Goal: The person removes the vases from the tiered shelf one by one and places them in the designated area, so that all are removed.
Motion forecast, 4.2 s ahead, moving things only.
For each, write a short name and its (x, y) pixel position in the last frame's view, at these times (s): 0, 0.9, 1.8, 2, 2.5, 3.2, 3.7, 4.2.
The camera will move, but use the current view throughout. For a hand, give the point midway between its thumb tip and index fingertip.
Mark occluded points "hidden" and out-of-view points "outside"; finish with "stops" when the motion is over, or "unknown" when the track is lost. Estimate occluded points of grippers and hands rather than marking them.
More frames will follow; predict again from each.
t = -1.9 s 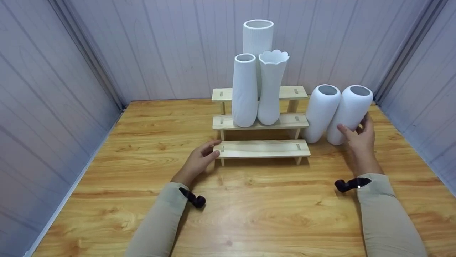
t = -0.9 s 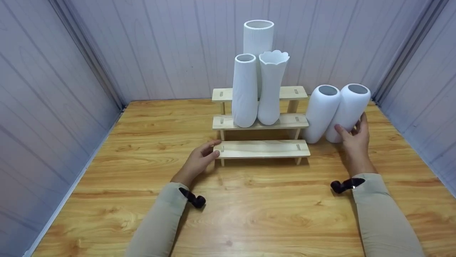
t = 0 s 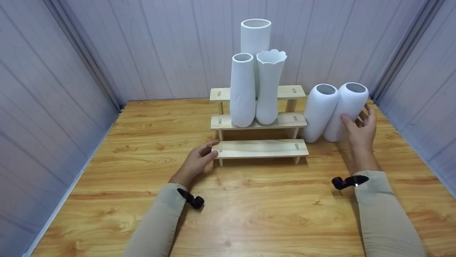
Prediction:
right hand: (353, 106) (355, 92) (304, 94) (291, 92) (275, 87) (266, 85) (268, 85) (271, 88)

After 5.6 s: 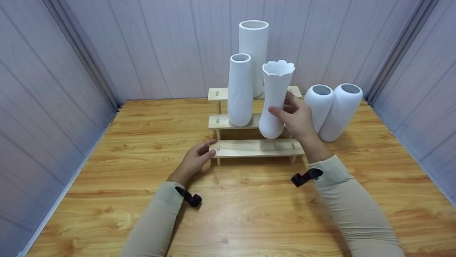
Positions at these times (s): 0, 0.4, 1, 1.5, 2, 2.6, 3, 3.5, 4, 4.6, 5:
white vase with scalloped rim: (275, 100) (276, 104) (288, 111) (301, 115) (313, 117) (333, 115) (347, 112) (360, 111) (370, 111) (376, 112) (374, 115)
right hand: (272, 96) (273, 101) (285, 108) (299, 111) (311, 113) (330, 111) (343, 109) (354, 109) (365, 108) (371, 109) (370, 111)

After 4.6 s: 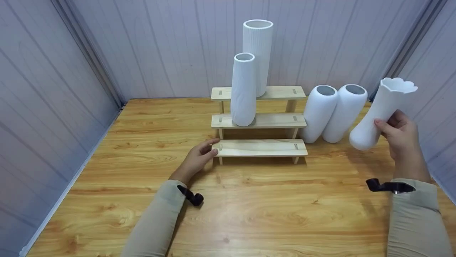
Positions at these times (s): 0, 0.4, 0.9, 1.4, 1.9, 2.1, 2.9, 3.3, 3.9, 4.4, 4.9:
white vase with scalloped rim: (381, 114) (379, 116) (376, 119) (373, 122) (372, 123) (374, 123) (374, 123) (373, 120) (372, 117) (370, 114) (370, 113)
right hand: (376, 110) (375, 112) (372, 114) (370, 118) (369, 119) (370, 121) (368, 128) (366, 129) (367, 126) stops

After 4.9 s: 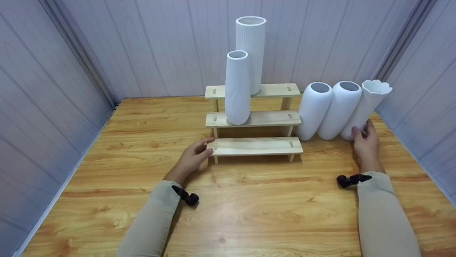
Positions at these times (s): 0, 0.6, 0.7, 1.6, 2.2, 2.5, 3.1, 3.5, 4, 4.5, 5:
right hand: (361, 120) (359, 119) (359, 119) (359, 123) (339, 132) (329, 131) (312, 129) (293, 125) (267, 113) (248, 105) (239, 101)

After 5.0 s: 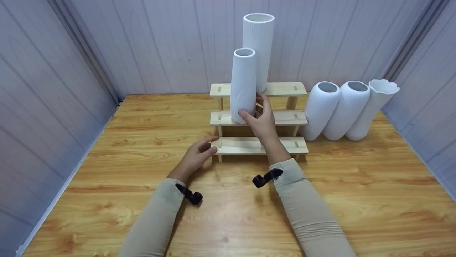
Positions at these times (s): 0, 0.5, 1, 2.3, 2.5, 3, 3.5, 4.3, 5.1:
white tapered textured vase: (244, 86) (244, 86) (245, 88) (253, 100) (255, 103) (266, 105) (279, 109) (299, 114) (319, 116)
right hand: (245, 99) (243, 99) (244, 101) (251, 113) (252, 116) (263, 119) (275, 122) (295, 127) (314, 129)

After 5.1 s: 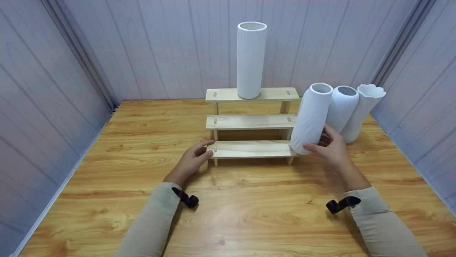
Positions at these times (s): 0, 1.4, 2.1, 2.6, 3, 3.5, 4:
white tapered textured vase: (311, 120) (335, 130) (339, 133) (341, 134) (345, 132) stops
right hand: (306, 132) (329, 139) (333, 142) (333, 143) (336, 142) (340, 141) (340, 141)

